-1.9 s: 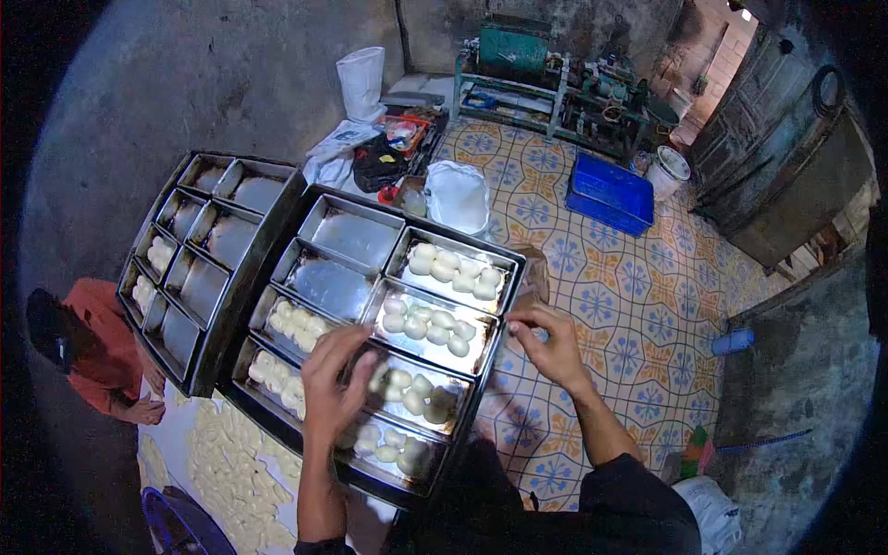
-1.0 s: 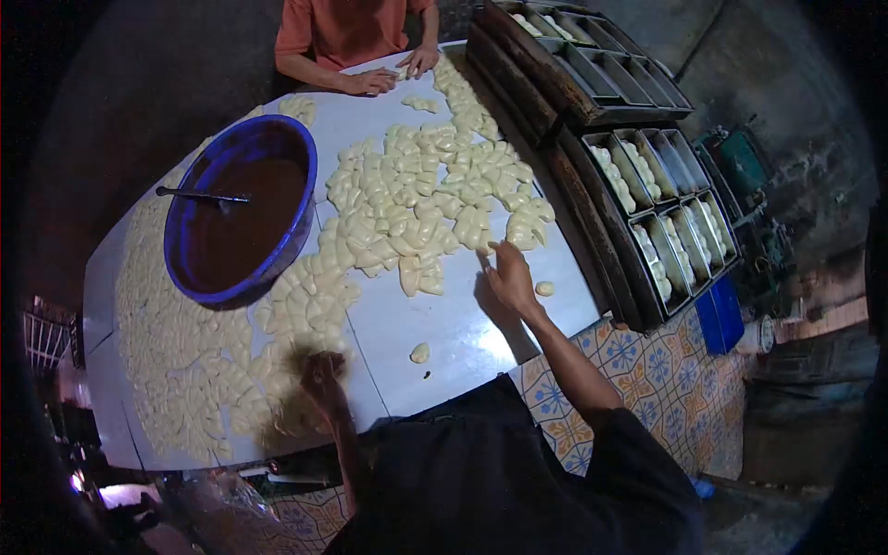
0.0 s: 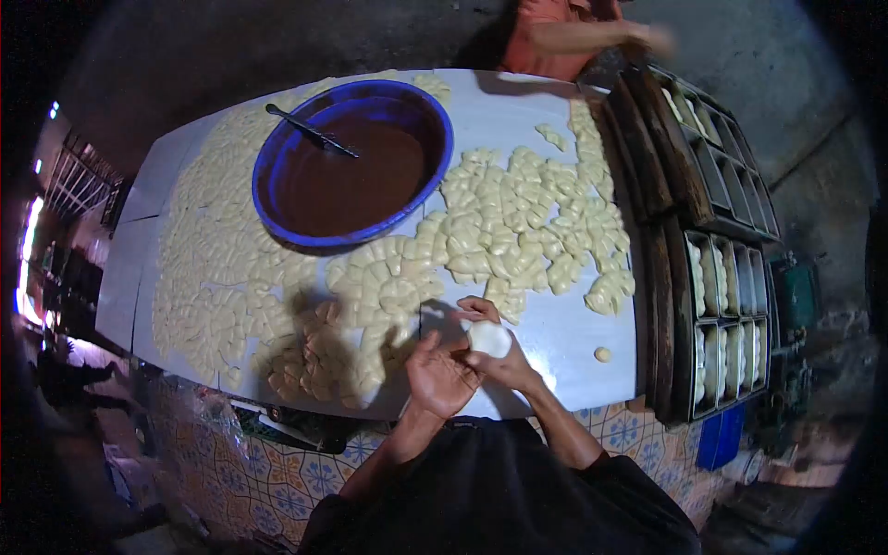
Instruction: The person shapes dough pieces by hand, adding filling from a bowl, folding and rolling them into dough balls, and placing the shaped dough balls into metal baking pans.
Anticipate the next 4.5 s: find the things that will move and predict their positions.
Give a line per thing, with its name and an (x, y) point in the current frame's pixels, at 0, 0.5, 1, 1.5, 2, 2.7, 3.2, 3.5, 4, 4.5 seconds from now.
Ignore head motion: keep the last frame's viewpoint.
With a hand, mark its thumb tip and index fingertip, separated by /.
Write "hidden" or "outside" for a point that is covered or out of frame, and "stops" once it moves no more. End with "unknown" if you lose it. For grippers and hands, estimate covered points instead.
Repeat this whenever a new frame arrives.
dough piece: (488, 339) (397, 206) (469, 326) (513, 373) (506, 352) stops
dough piece: hidden hidden hidden hidden (521, 287) (479, 286) (465, 345) (468, 339) (377, 221) (458, 288)
left hand: (424, 328)/(477, 320) (397, 158)/(387, 193) (473, 335)/(468, 306) (510, 373)/(503, 360) (476, 306)/(477, 285) (478, 277)/(490, 276) (463, 344)/(460, 336) (425, 339)/(454, 317) (392, 185)/(389, 170) (457, 292)/(427, 252)
right hand: (467, 356)/(459, 305) (479, 292)/(483, 257) (481, 343)/(474, 319) (514, 369)/(518, 347) (528, 302)/(520, 277) (547, 350)/(557, 323) (473, 328)/(465, 317) (448, 356)/(433, 321) (482, 290)/(482, 250) (474, 288)/(466, 283)

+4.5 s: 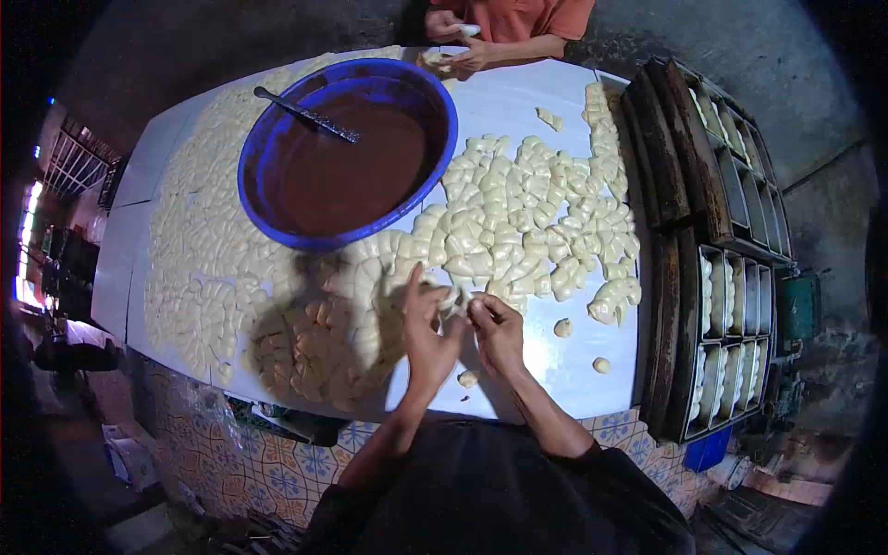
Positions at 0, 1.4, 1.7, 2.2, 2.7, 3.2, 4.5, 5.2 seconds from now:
dough piece: (455, 301) (498, 404) (501, 342) hidden hidden hidden (500, 358) (500, 358)
dough piece: (562, 327) (562, 327) (562, 327) (562, 327) (492, 351) (457, 259) (508, 390) (523, 374)
left hand: (453, 308)/(422, 262) (494, 408)/(496, 365) (459, 356)/(459, 340) (459, 366)/(461, 359) (488, 361)/(488, 348) (345, 255)/(438, 231) (517, 380)/(514, 378) (459, 295)/(460, 273)
right hand: (472, 300)/(464, 293) (502, 399)/(493, 376) (508, 360)/(497, 335) (507, 385)/(500, 357) (491, 361)/(488, 340) (476, 350)/(470, 267) (519, 391)/(518, 374) (509, 306)/(505, 283)

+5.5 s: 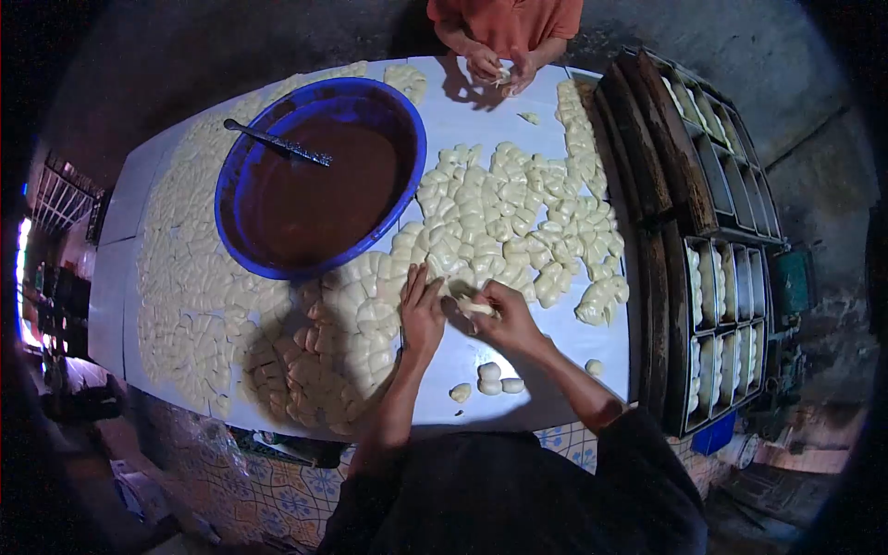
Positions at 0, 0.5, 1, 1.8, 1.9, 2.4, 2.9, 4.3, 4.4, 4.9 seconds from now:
dough piece: (475, 307) (493, 374) (454, 391) (415, 276) (429, 302) (488, 383) (515, 393) hidden hidden hidden
dough piece: hidden (543, 352) (543, 352) (543, 352) (543, 352) (543, 352) (543, 352) (354, 207) (368, 224) (440, 305)
left hand: (434, 292)/(440, 277) (497, 377)/(474, 328) (428, 381)/(439, 366) (333, 241)/(409, 248) (350, 279)/(418, 277) (479, 377)/(477, 374) (513, 408)/(509, 368) (322, 181)/(346, 188) (353, 173)/(359, 202) (413, 308)/(418, 290)
right hand: (471, 311)/(477, 305) (502, 375)/(498, 353) (429, 412)/(415, 377) (443, 294)/(427, 275) (447, 305)/(435, 296) (483, 383)/(481, 368) (517, 396)/(512, 370) (459, 341)/(442, 266) (442, 333)/(439, 268) (456, 314)/(454, 301)

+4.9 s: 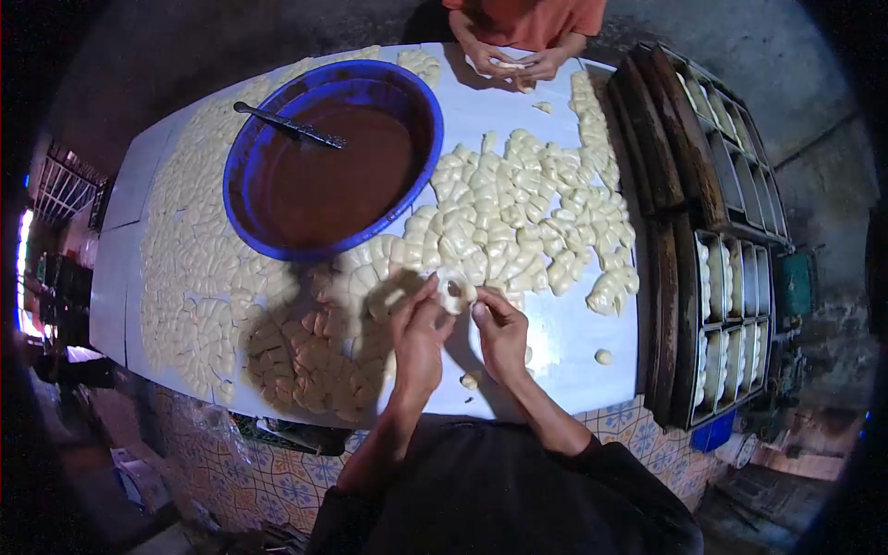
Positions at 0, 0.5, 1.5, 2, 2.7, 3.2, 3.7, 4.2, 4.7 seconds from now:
dough piece: (454, 290) (511, 378) (521, 359) (548, 379) stops
dough piece: hidden hidden hidden hidden hidden (532, 367) (481, 387) (362, 220) (443, 314)
left hand: (431, 290)/(435, 273) (525, 383)/(521, 374) (510, 376)/(513, 368) (511, 388)/(494, 349) (497, 359)/(499, 351) (513, 373)/(511, 346) (416, 368)/(462, 355) (376, 175)/(369, 179) (450, 335)/(441, 299)
right hand: (473, 298)/(470, 285) (527, 389)/(526, 375) (524, 378)/(543, 338) (515, 385)/(521, 360) (545, 340)/(548, 313) (527, 375)/(532, 355) (457, 402)/(446, 351) (461, 310)/(458, 263) (454, 335)/(451, 307)

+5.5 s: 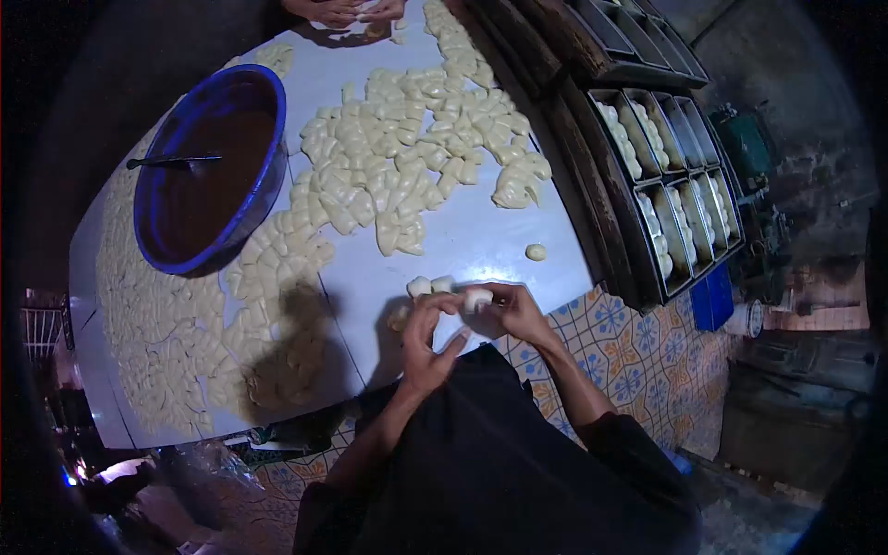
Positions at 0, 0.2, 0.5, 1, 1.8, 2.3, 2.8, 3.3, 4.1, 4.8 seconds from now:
dough piece: (477, 298) (476, 276) (461, 282) (471, 275) stops
dough piece: hidden hidden hidden (467, 199) (380, 258) (376, 264) (373, 269) (475, 323) (496, 284) (496, 284)
dough piece: hidden hidden hidden hidden hidden hidden hidden hidden (442, 187) (466, 212)
left hand: (463, 325)/(454, 295) (415, 290)/(415, 282) (392, 285)/(391, 277) (401, 268)/(401, 259) (237, 315)/(324, 248) (234, 161)/(244, 193) (357, 279)/(342, 249) (475, 322)/(466, 303) (409, 265)/(405, 253) (421, 288)/(417, 270)
right hand: (481, 306)/(468, 286) (481, 286)/(472, 259) (474, 300)/(457, 273) (455, 199)/(464, 192) (350, 302)/(324, 242) (339, 243)/(343, 207) (376, 286)/(358, 261) (483, 306)/(483, 281) (442, 184)/(448, 169) (463, 219)/(466, 207)

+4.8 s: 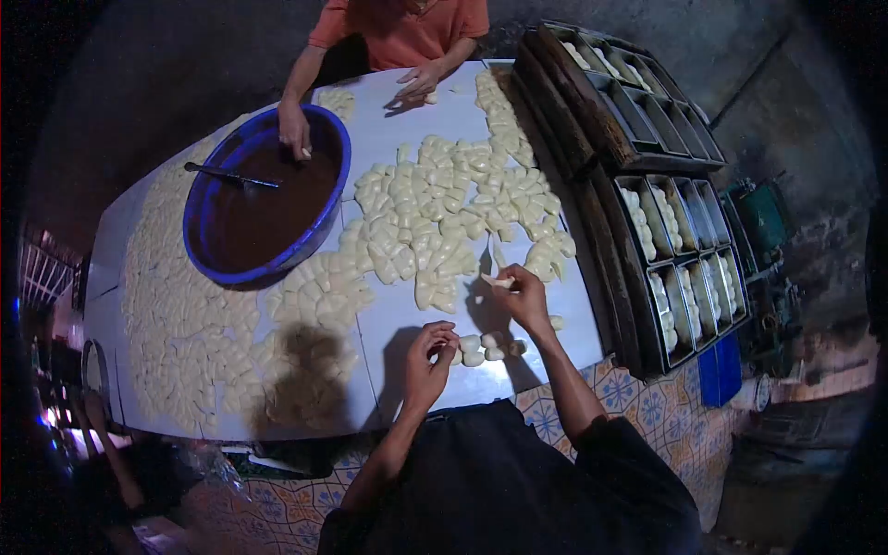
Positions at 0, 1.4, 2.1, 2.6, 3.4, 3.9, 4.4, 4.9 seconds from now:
dough piece: (457, 354) (457, 354) (457, 354) (457, 354) (457, 354) (544, 329) (635, 296) hidden
dough piece: (456, 340) (456, 340) (456, 340) (456, 340) (456, 340) (550, 317) (644, 288) hidden
dough piece: (473, 358) (473, 358) (473, 358) (473, 358) (473, 358) (559, 335) (647, 304) hidden
dough piece: (469, 343) (469, 343) (469, 343) (469, 343) (469, 343) (555, 322) (642, 295) hidden
dough piece: (494, 354) (494, 354) (494, 354) (494, 354) (494, 354) (579, 339) (666, 317) hidden
dough piece: (490, 340) (490, 340) (490, 340) (490, 340) (490, 340) (587, 329) (681, 312) hidden
dough piece: (516, 347) (516, 347) (516, 347) (516, 347) hidden hidden (659, 342) hidden
dough piece: (498, 280) (400, 304) (368, 258) (435, 333) hidden hidden (680, 330) hidden
left hand: (454, 340)/(452, 325) (334, 326)/(387, 298) (339, 243)/(355, 235) (424, 331)/(427, 322) (486, 366)/(473, 325) (491, 356)/(480, 334) (647, 322)/(652, 298) (679, 213)/(693, 208)
right hand: (495, 286)/(499, 276) (388, 322)/(374, 286) (392, 265)/(377, 265) (442, 321)/(441, 305) (527, 336)/(515, 314) (495, 358)/(492, 329) (683, 315)/(663, 302) (692, 222)/(696, 217)

